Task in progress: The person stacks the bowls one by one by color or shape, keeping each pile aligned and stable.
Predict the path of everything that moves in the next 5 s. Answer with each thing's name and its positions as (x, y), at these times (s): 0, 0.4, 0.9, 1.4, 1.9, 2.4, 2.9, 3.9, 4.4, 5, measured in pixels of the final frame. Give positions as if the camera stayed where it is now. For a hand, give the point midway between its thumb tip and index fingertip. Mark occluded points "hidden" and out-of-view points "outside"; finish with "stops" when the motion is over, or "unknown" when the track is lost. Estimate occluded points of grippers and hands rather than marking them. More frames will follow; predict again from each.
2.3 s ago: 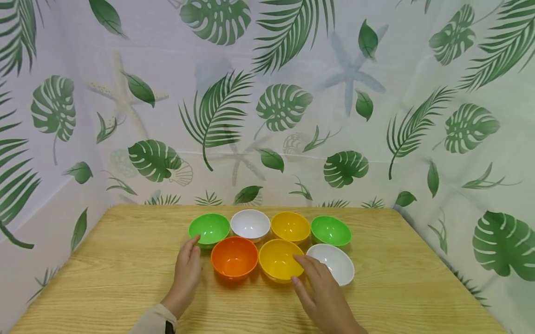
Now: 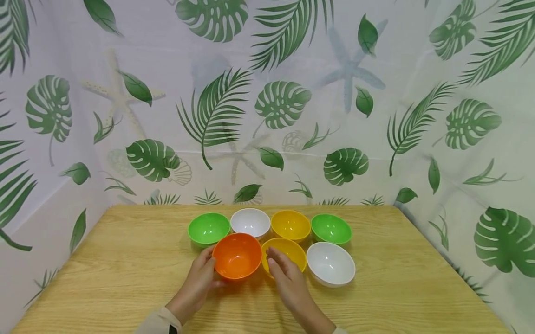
orange plastic bowl: (237, 257) (242, 254) (248, 254) (261, 256) (270, 261) (276, 268) (278, 280) (275, 304) stops
left hand: (229, 244) (234, 241) (237, 238) (245, 239) (259, 248) (266, 256) (268, 266) (267, 287) stops
right hand: (278, 244) (276, 243) (273, 249) (284, 250) (295, 256) (299, 262) (302, 272) (300, 293) stops

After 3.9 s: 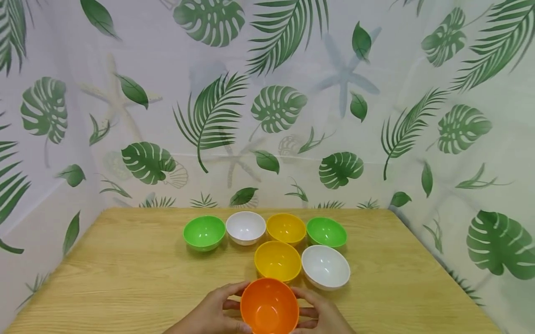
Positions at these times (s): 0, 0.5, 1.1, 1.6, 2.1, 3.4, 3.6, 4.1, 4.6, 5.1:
yellow plastic bowl: (278, 262) (278, 262) (278, 262) (278, 262) (278, 262) (278, 262) (280, 253) stops
left hand: (262, 290) (262, 295) (262, 293) (261, 293) (259, 279) (270, 236) (269, 238) (270, 242) (270, 242) (266, 240)
right hand: (295, 296) (294, 300) (292, 298) (293, 296) (294, 286) (314, 249) (314, 249) (315, 252) (314, 254) (319, 253)

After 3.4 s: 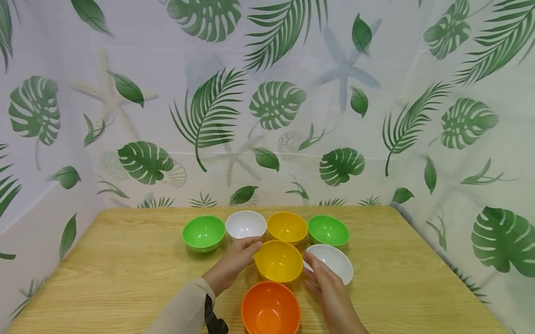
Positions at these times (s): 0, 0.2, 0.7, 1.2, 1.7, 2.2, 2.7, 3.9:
yellow plastic bowl: (278, 262) (279, 262) (279, 261) (279, 261) (277, 258) (277, 258) (280, 255) (293, 257)
left hand: (270, 235) (270, 238) (271, 242) (270, 242) (267, 239) (267, 239) (270, 233) (285, 242)

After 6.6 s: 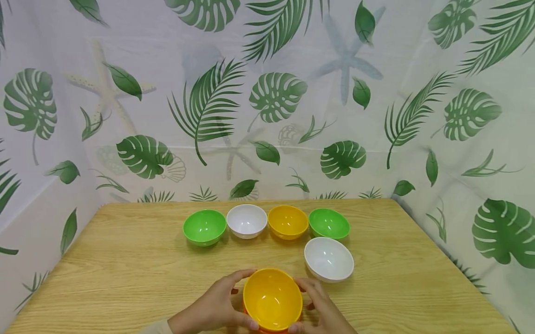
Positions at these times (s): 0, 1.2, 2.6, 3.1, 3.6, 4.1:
left hand: (268, 283) (268, 285) (271, 207) (269, 205) (265, 211) (269, 216)
right hand: (295, 287) (295, 289) (321, 226) (313, 219) (305, 219) (302, 223)

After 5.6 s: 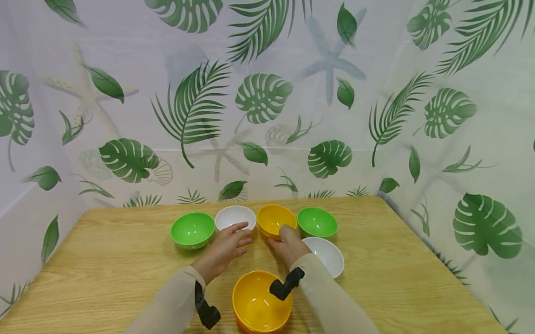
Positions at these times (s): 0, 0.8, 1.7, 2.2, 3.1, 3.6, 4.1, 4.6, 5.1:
yellow plastic bowl: (277, 221) (276, 220) (275, 218) (268, 222) (259, 223) (257, 218) (263, 219) (268, 222) (265, 233)

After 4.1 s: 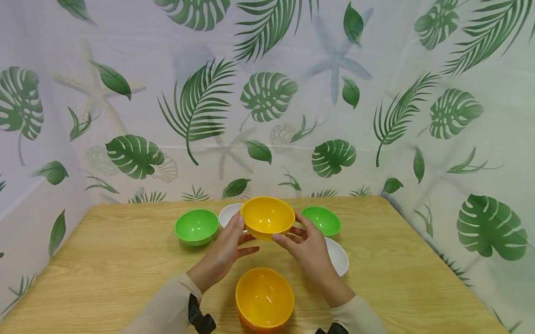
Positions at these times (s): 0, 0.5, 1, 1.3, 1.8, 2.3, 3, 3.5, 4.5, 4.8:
yellow plastic bowl: (267, 217) (273, 220) (271, 230) (271, 237) (272, 254) (271, 272) (267, 287) (265, 292) stops
left hand: (257, 207) (261, 213) (260, 220) (259, 227) (263, 241) (265, 256) (262, 271) (262, 276) stops
right hand: (289, 216) (296, 220) (293, 226) (293, 233) (296, 245) (295, 260) (289, 275) (287, 279) stops

